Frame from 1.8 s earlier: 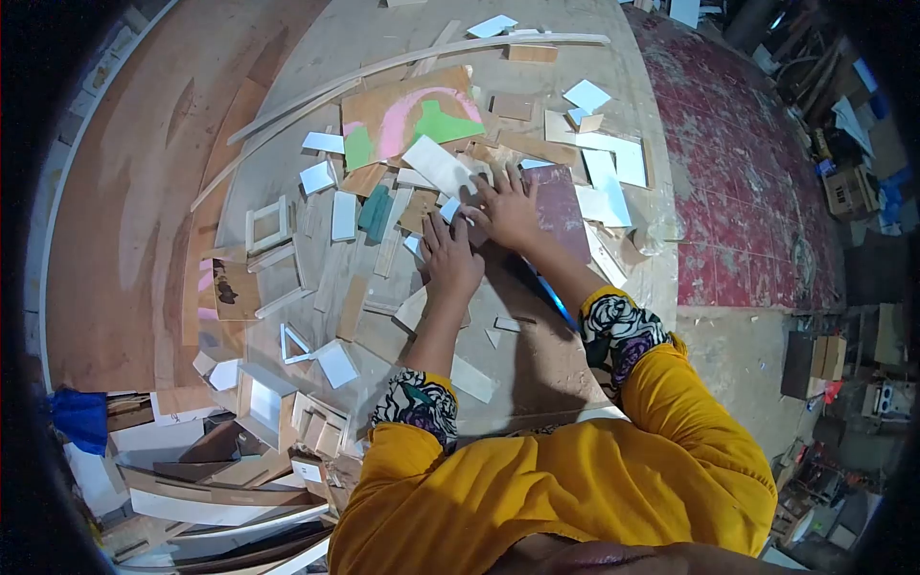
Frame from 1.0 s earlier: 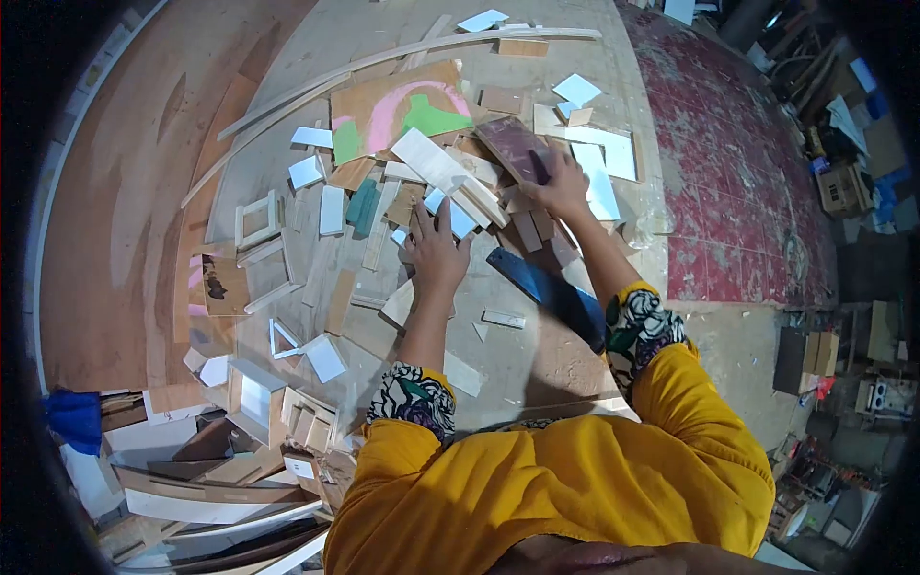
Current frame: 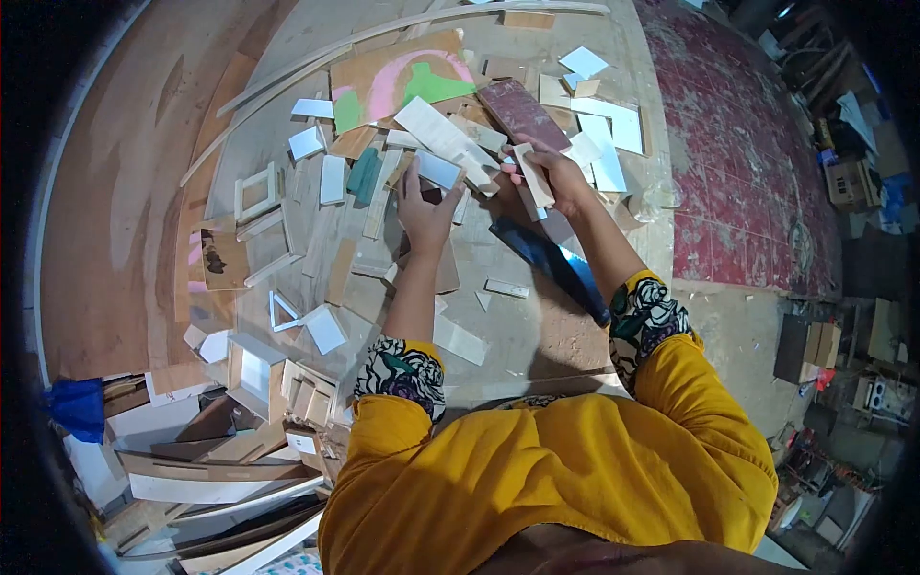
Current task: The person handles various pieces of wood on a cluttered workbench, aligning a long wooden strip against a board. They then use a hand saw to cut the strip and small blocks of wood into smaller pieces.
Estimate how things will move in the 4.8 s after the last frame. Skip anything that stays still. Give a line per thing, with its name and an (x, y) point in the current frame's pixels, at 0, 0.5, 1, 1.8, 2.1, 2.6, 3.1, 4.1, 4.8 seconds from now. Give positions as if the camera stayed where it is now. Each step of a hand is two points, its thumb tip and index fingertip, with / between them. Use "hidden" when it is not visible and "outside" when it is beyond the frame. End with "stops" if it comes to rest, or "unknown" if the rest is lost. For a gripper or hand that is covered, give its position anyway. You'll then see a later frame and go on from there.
hand saw with yellow handle: (561, 267) (561, 267) (561, 267) (561, 267) (561, 267) (561, 267) (578, 286) (592, 281) (592, 281)
long pale wooden strip: hidden hidden hidden hidden hidden hidden (519, 404) (519, 404) (501, 411)
medium-length wooden slat: (381, 196) (381, 196) (381, 196) (381, 196) (381, 196) (381, 196) (408, 204) (477, 228) (574, 370)
brown wooden plank: (446, 266) (446, 266) (468, 206) (476, 121) stops
short pale wooden slat: (533, 175) (520, 143) stops
small white rectangular block: (437, 170) (412, 155) (421, 150) stops
white notched panel: hidden (427, 187) (425, 210) stops
left hand: (462, 190)/(417, 160) (411, 160)/(368, 147) (395, 221)/(366, 209) (454, 230)/(450, 216) (435, 226)/(440, 221) (380, 238)/(397, 239) (390, 214)/(371, 200) (495, 290)/(500, 273) (535, 397)/(543, 380)
right hand: (529, 154)/(517, 138) (461, 173)/(463, 132) (480, 259)/(467, 231) (500, 150)/(506, 117) (437, 191)/(421, 156) (467, 177)/(468, 151) (546, 305)/(539, 274) (519, 304)/(513, 291) (629, 398)/(631, 383)

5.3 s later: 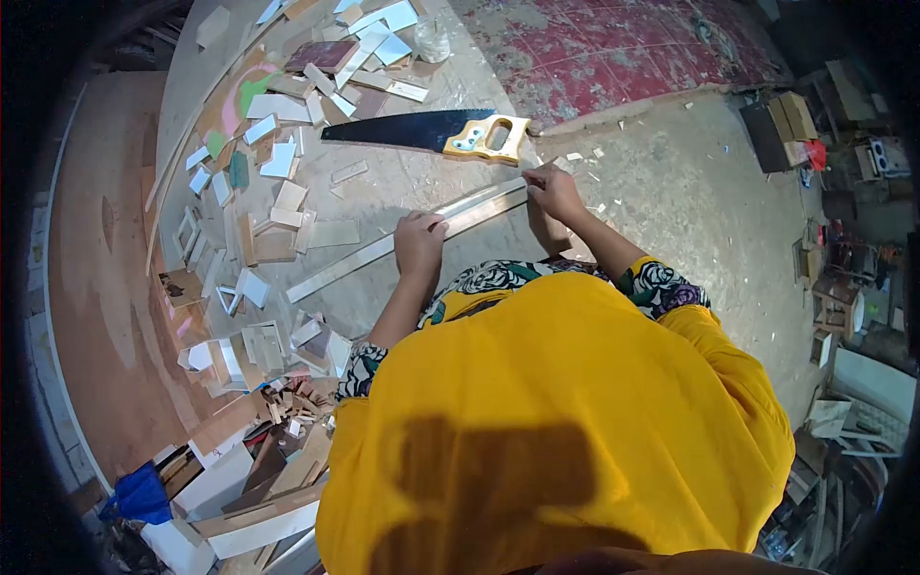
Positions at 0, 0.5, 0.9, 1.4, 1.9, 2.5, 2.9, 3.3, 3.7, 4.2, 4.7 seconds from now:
long pale wooden strip: (391, 244) (394, 240) (388, 243) (388, 245) (388, 246) (385, 247) (385, 247) (383, 250) (381, 249) (374, 255) (371, 254)
medium-length wooden slat: (482, 203) (483, 200) (478, 198) (477, 196) (475, 196) (471, 200) (463, 210) stops
left hand: (441, 227)/(439, 220) (445, 220)/(437, 210) (441, 233)/(425, 212) (439, 233)/(427, 212) (438, 231)/(424, 211) (434, 232)/(422, 212) (434, 236)/(422, 215) (435, 237)/(423, 215) (434, 238)/(422, 215) stops
right hand: (533, 188)/(525, 174) (531, 186)/(529, 177) (527, 179)/(527, 171) (524, 174)/(525, 165) (522, 171)/(524, 163) (516, 178)/(524, 168) (505, 194)/(495, 175) (500, 201)/(491, 187) stops

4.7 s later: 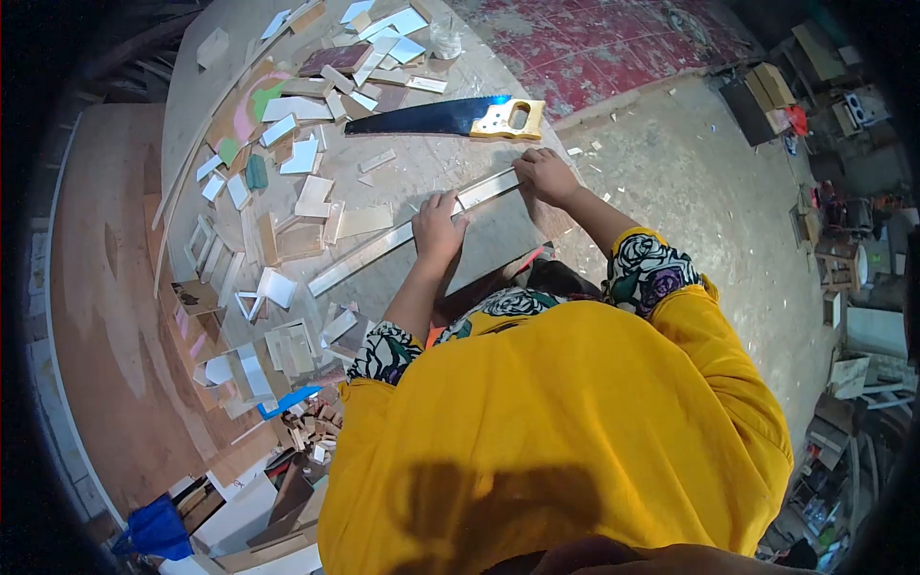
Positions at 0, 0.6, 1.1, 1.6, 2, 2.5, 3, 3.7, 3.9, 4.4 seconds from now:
medium-length wooden slat: (489, 188) (485, 191) (492, 164) (573, 135) (532, 187) (509, 173) (390, 147) (339, 123) stops
right hand: (526, 179)/(516, 165) (518, 185)/(506, 170) (520, 171)/(512, 150) (571, 141)/(566, 138) (553, 205)/(552, 184) (525, 189)/(528, 169) (408, 142)/(418, 128) (505, 142)/(509, 140) (531, 144)/(530, 141) (435, 133)/(428, 134)

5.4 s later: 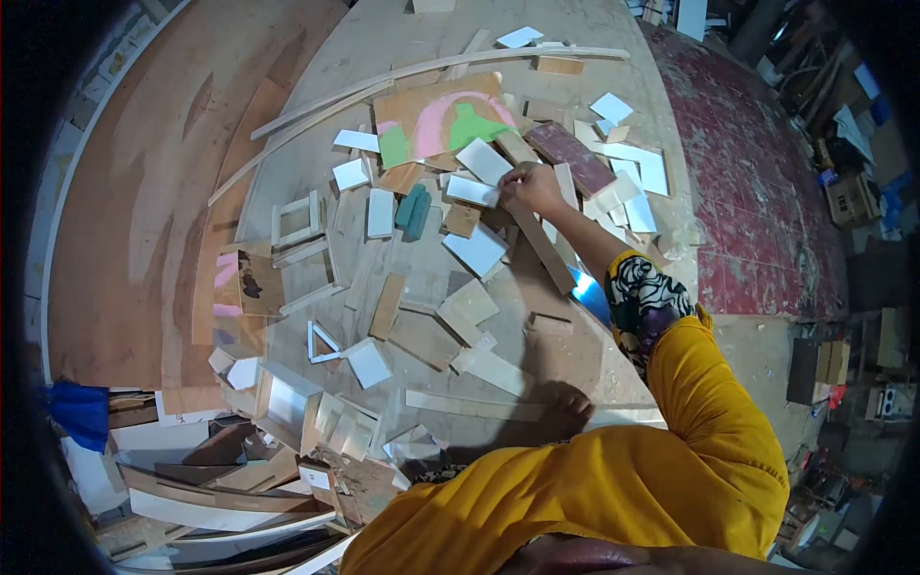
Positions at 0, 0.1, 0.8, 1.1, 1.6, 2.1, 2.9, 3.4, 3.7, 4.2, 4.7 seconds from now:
hand saw with yellow handle: (589, 293) (589, 293) (589, 293) (621, 311) (623, 313) (639, 328) stops
long pale wooden strip: (525, 413) (525, 413) (536, 412) (551, 418) (557, 415) (563, 386) (587, 348) (592, 387) (598, 412) (620, 313) (574, 399)
left hand: (582, 423)/(589, 408) (580, 420)/(588, 405) (585, 426)/(591, 405) (586, 426)/(594, 410) (590, 407)/(595, 394) (624, 398)/(618, 393) (573, 328)/(579, 324) (505, 339)/(502, 330) (510, 404)/(510, 398) (593, 401)/(597, 401) (612, 423)/(615, 417)
right hand: (507, 188)/(503, 183) (495, 175)/(492, 171) (645, 361)/(642, 356) (671, 370)/(674, 358) (669, 358)/(672, 347) (644, 401)/(644, 395) (650, 426)/(642, 428) (686, 423)/(684, 423) (708, 399)/(711, 398) (741, 342)/(779, 316) (655, 443)/(650, 430)

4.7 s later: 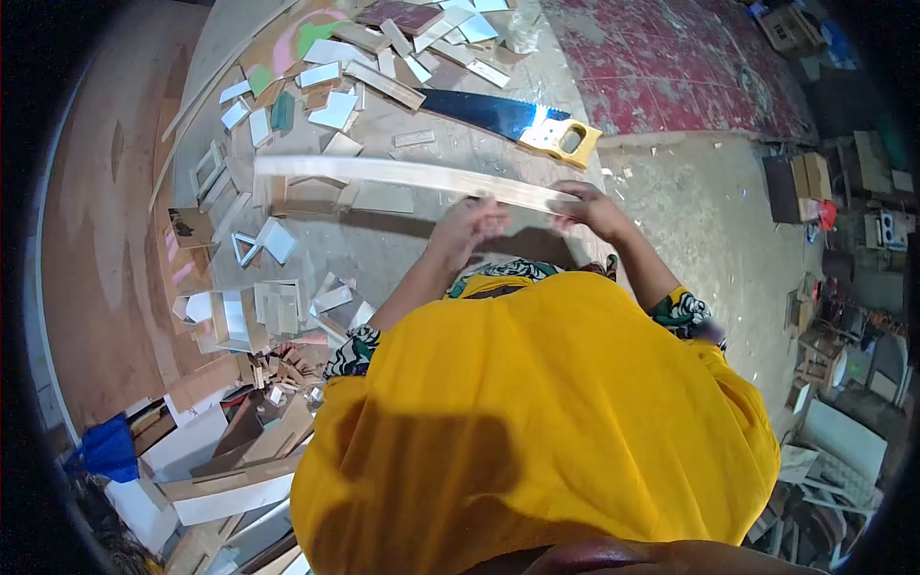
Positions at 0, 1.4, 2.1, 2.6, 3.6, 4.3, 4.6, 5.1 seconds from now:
long pale wooden strip: (424, 175) (454, 223) (454, 223) (454, 223) (444, 223) (459, 223) (455, 221) (466, 220)
small pale wooden block: hidden hidden (402, 177) (422, 194) (531, 185) stops
small tan wooden block: hidden hidden hidden (537, 213) (558, 204) (565, 210) stops
left hand: (485, 193)/(495, 193) (375, 175)/(340, 137) (377, 176)/(411, 161) (384, 192)/(429, 175) (519, 228)/(530, 199) (545, 229)/(543, 201) (540, 229)/(539, 203) (549, 227)/(548, 206)
right hand: (553, 206)/(547, 199) (577, 181)/(585, 173) (506, 222)/(495, 203) (460, 174)/(448, 162) (575, 205)/(567, 195) (588, 221)/(578, 201) (585, 221)/(579, 209) (590, 224)/(586, 197)

